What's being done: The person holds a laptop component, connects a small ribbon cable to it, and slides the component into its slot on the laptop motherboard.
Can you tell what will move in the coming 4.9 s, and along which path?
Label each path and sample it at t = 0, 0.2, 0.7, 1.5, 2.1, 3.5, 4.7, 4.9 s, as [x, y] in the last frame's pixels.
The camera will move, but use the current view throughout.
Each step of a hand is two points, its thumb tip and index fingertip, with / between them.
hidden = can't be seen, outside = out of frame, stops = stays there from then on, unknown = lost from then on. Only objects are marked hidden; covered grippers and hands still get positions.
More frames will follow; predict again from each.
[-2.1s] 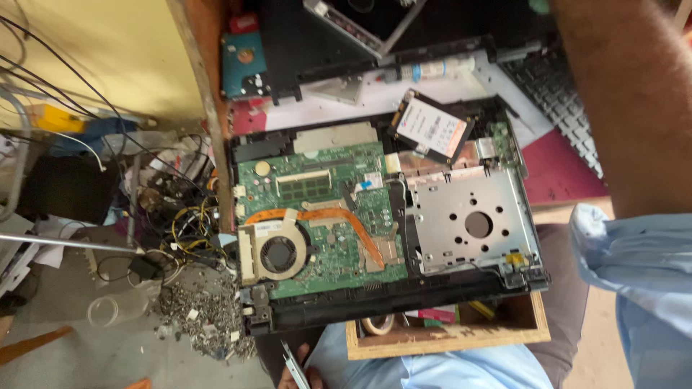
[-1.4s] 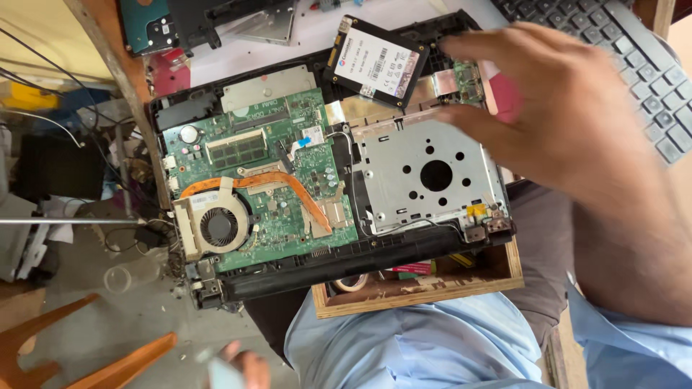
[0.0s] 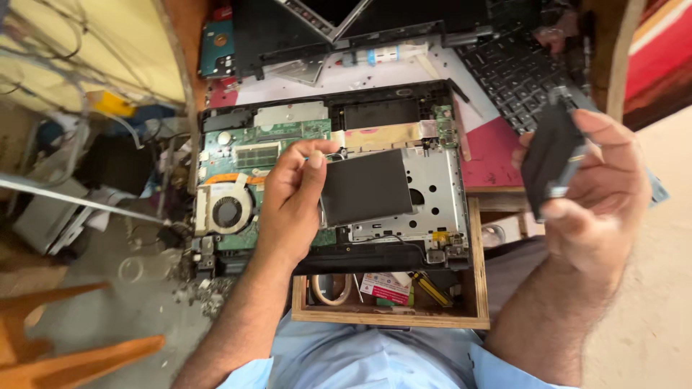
black 2.5-inch SSD: [552, 155] [575, 150] [493, 186] [540, 165] [536, 168] [553, 177] [589, 202] [585, 201]
metal drive caddy with dark liner: [365, 188] [357, 181] [388, 180] [265, 153] [266, 158] [367, 187] [419, 200] [421, 199]
left hand: [319, 154]/[334, 151] [304, 146]/[325, 150] [333, 144]/[353, 136] [245, 175]/[239, 147] [245, 175]/[236, 149] [344, 200]/[344, 173] [397, 226]/[359, 160] [382, 234]/[344, 164]
right hand: [544, 201]/[575, 125] [579, 196]/[566, 132] [536, 224]/[503, 137] [549, 208]/[519, 151] [538, 208]/[524, 145] [557, 217]/[541, 144] [622, 252]/[584, 176] [618, 250]/[573, 176]

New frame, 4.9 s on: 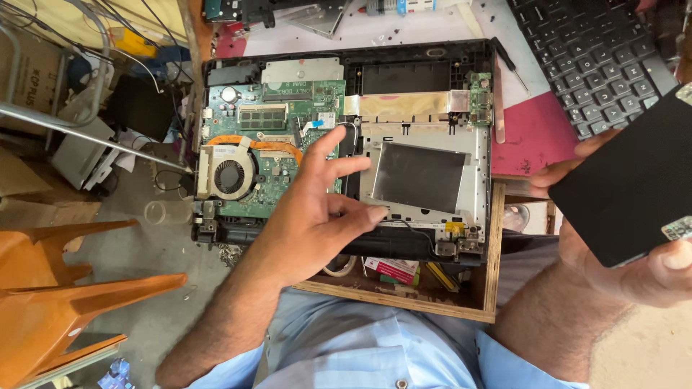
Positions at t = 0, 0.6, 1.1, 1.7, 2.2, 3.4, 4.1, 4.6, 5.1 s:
black 2.5-inch SSD: [633, 182] [643, 160] [575, 177] [545, 199] [483, 213] [448, 223] [434, 195] [418, 191] [425, 172]
metal drive caddy with dark liner: [419, 177] [419, 177] [434, 171] [440, 183] [424, 213] [434, 224] [435, 174] [417, 177] [420, 155]
left hand: [376, 213]/[337, 130] [390, 233]/[385, 157] [429, 216]/[459, 115] [433, 224]/[445, 115] [421, 255]/[415, 149] [441, 274]/[426, 171] [425, 242]/[393, 143] [389, 195]/[383, 167] [388, 177]/[386, 146]
right hand: [666, 253]/[621, 151] [658, 230]/[635, 135] [525, 220]/[655, 99] [499, 242]/[592, 130] [474, 263]/[515, 149] [455, 296]/[467, 157] [472, 198]/[478, 160] [474, 205]/[472, 169] [463, 172]/[491, 137]

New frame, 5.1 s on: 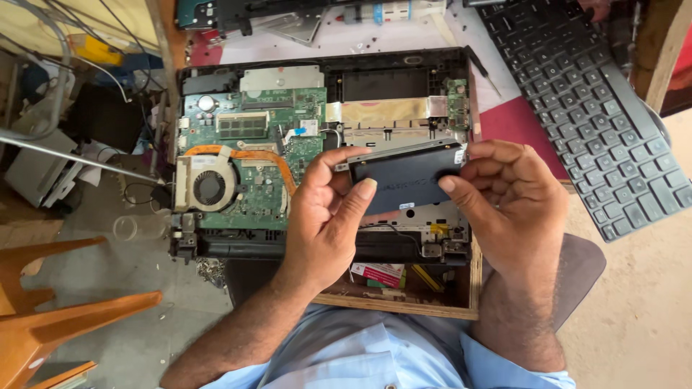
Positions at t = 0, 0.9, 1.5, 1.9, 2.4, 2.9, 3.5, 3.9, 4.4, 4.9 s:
black 2.5-inch SSD: [408, 180] [413, 177] [406, 180] [402, 183] [400, 193] [401, 204] [389, 186] [423, 201] [403, 202] [400, 185]
metal drive caddy with dark liner: [402, 164] [380, 153] [401, 159] [398, 163] [401, 178] [401, 197] [384, 175] [421, 196] [403, 199] [389, 187]
left hand: [372, 187]/[369, 156] [344, 174]/[357, 144] [371, 186]/[378, 152] [383, 197]/[373, 158] [378, 203]/[372, 178] [359, 200]/[372, 199] [367, 197]/[353, 183] [368, 225]/[325, 167] [370, 231]/[391, 198] [338, 231]/[348, 179]
right hand: [444, 180]/[470, 147] [453, 180]/[468, 161] [440, 175]/[455, 160] [435, 183]/[453, 164] [434, 199]/[443, 180] [430, 200]/[446, 189] [427, 210]/[448, 175] [443, 219]/[465, 209] [383, 242]/[384, 214] [412, 223]/[402, 161]

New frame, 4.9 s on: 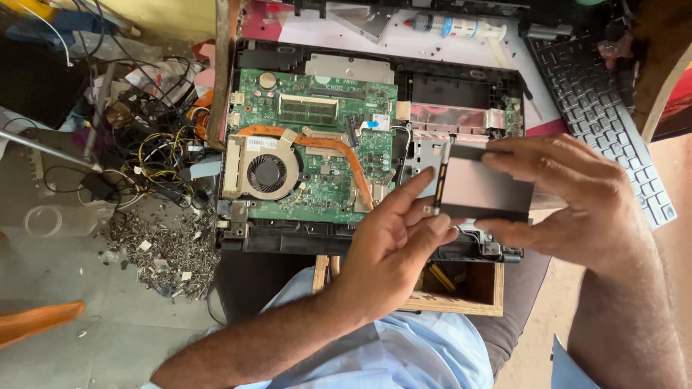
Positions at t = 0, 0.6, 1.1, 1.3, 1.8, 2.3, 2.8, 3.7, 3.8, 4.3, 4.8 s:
black 2.5-inch SSD: [484, 184] [490, 101] [478, 102] [475, 102] [502, 132] [498, 141] [517, 160] [499, 197] stops
metal drive caddy with dark liner: [484, 184] [491, 100] [478, 101] [475, 101] [502, 131] [498, 140] [518, 159] [500, 196] stops
small SATA ribbon cable with blue tab: [362, 126] [362, 126] [362, 126] [362, 126] [362, 126] [359, 114] [342, 115] [412, 178] [417, 180] [424, 184] [408, 178]
left hand: [442, 223]/[440, 172] [297, 365]/[267, 373] [293, 344]/[272, 367] [294, 343]/[271, 366] [269, 354]/[262, 347] [340, 122]/[358, 126] [344, 106]/[351, 108] [427, 185]/[441, 180] [432, 190]/[445, 182] [436, 197]/[448, 189] [413, 187]/[429, 181]
right hand: [488, 221]/[496, 160] [487, 136]/[498, 77] [476, 136]/[485, 76] [474, 136]/[480, 77] [494, 166]/[510, 103] [487, 175]/[511, 115] [499, 193]/[535, 136] [483, 225]/[519, 165] [483, 224]/[517, 165] [482, 225]/[514, 166] [485, 229]/[511, 167]

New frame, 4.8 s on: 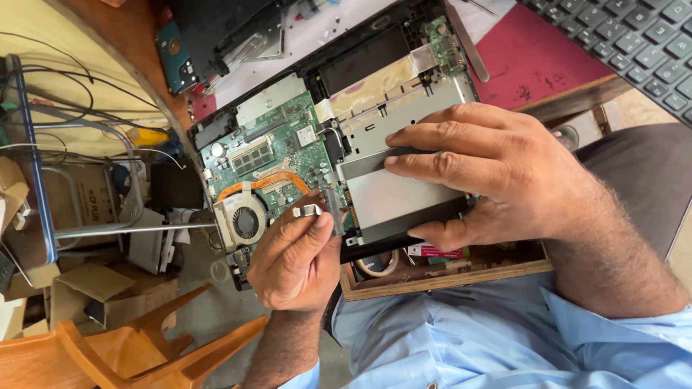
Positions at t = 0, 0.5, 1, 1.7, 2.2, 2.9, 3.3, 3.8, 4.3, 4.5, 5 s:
black 2.5-inch SSD: [405, 194] [405, 189] [400, 190] [394, 196] [397, 195] [378, 208] [381, 214] [379, 211] [380, 209] [379, 209] [377, 215]
metal drive caddy with dark liner: [405, 193] [405, 188] [399, 189] [393, 195] [397, 194] [378, 208] [381, 214] [379, 211] [380, 208] [379, 208] [377, 215]
small SATA ribbon cable with blue tab: [320, 210] [312, 213] [322, 209] [329, 226] [317, 233] [340, 241] [339, 241] [342, 237] stops
left hand: [334, 212]/[327, 212] [320, 216]/[302, 209] [315, 219]/[317, 200] [316, 213]/[324, 216] [305, 219]/[314, 222] [324, 231]/[335, 232] [326, 229]/[337, 230] [330, 224]/[339, 227] [339, 220]/[341, 223] [339, 222]/[344, 219] [332, 231]/[338, 224]
right hand: [421, 226]/[395, 162] [421, 218]/[397, 153] [409, 220]/[388, 157] [411, 228]/[378, 168] [412, 229]/[386, 169] [390, 245]/[369, 182] [391, 247]/[369, 186] [393, 244]/[365, 187] [389, 234]/[367, 185] [381, 236]/[365, 185] [380, 247]/[362, 190]

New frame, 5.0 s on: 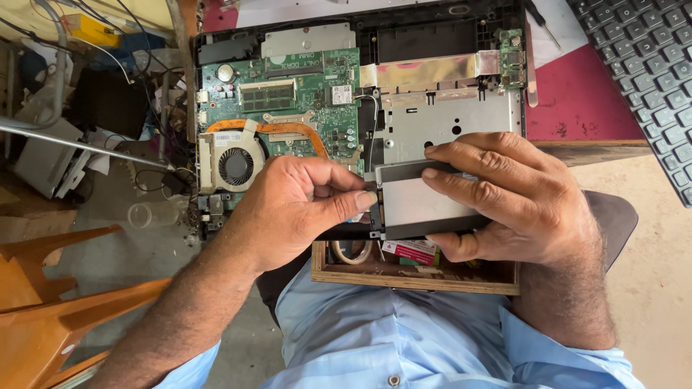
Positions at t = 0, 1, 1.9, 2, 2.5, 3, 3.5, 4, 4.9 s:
black 2.5-inch SSD: [434, 199] [435, 78] [420, 59] [421, 59] [418, 62] [416, 60] [436, 58] [464, 91] [401, 194]
metal drive caddy with dark liner: [434, 199] [435, 77] [420, 58] [421, 58] [418, 61] [416, 60] [436, 57] [464, 91] [401, 188]
small SATA ribbon cable with blue tab: [369, 214] [249, 310] [340, 76] [353, 80] [355, 79] [356, 77] [291, 98] [283, 150] [293, 153]
left hand: [368, 203]/[370, 199] [235, 304]/[243, 294] [336, 55]/[328, 68] [334, 54]/[327, 67] [339, 55]/[330, 66] [360, 48]/[349, 60] [304, 76]/[301, 84] [285, 134]/[282, 133] [385, 195]/[385, 184]
right hand: [420, 232]/[430, 169] [441, 120]/[434, 48] [431, 92]/[424, 31] [431, 99]/[425, 33] [426, 102]/[422, 36] [419, 96]/[419, 33] [444, 94]/[440, 27] [459, 129]/[470, 42] [400, 221]/[442, 155]

